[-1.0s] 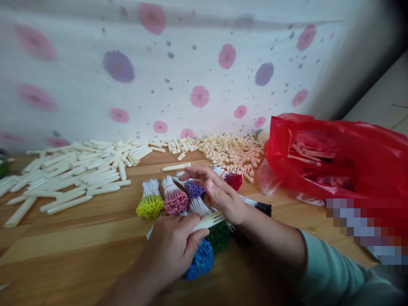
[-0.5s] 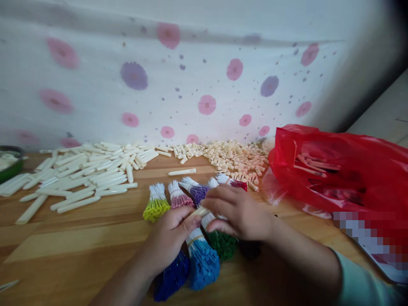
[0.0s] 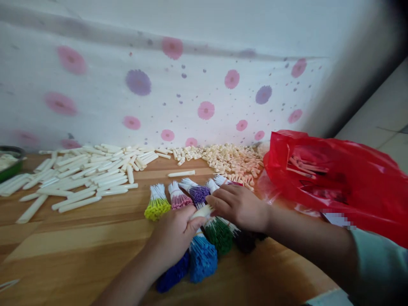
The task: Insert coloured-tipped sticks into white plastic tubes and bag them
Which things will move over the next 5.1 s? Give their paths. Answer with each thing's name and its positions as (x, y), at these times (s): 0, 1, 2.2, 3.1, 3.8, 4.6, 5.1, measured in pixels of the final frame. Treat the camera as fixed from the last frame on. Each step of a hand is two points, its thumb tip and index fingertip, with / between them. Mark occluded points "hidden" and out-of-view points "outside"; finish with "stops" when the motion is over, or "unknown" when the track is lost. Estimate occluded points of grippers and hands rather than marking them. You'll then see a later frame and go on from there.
white plastic tube: (200, 213) (205, 216) (184, 170) stops
white plastic tube: (163, 156) (163, 156) (162, 155) (181, 198) (206, 210) (218, 226) (214, 222)
left hand: (202, 216)/(195, 228) (204, 220)/(199, 227) (164, 190)/(169, 196) (186, 201)/(185, 197) (202, 218)/(203, 216) (213, 232)/(206, 241) (212, 229)/(205, 239)
right hand: (211, 215)/(208, 205) (208, 210)/(211, 211) (171, 164)/(170, 161) (194, 204)/(187, 192) (211, 203)/(204, 205) (224, 190)/(207, 184) (223, 189)/(208, 188)

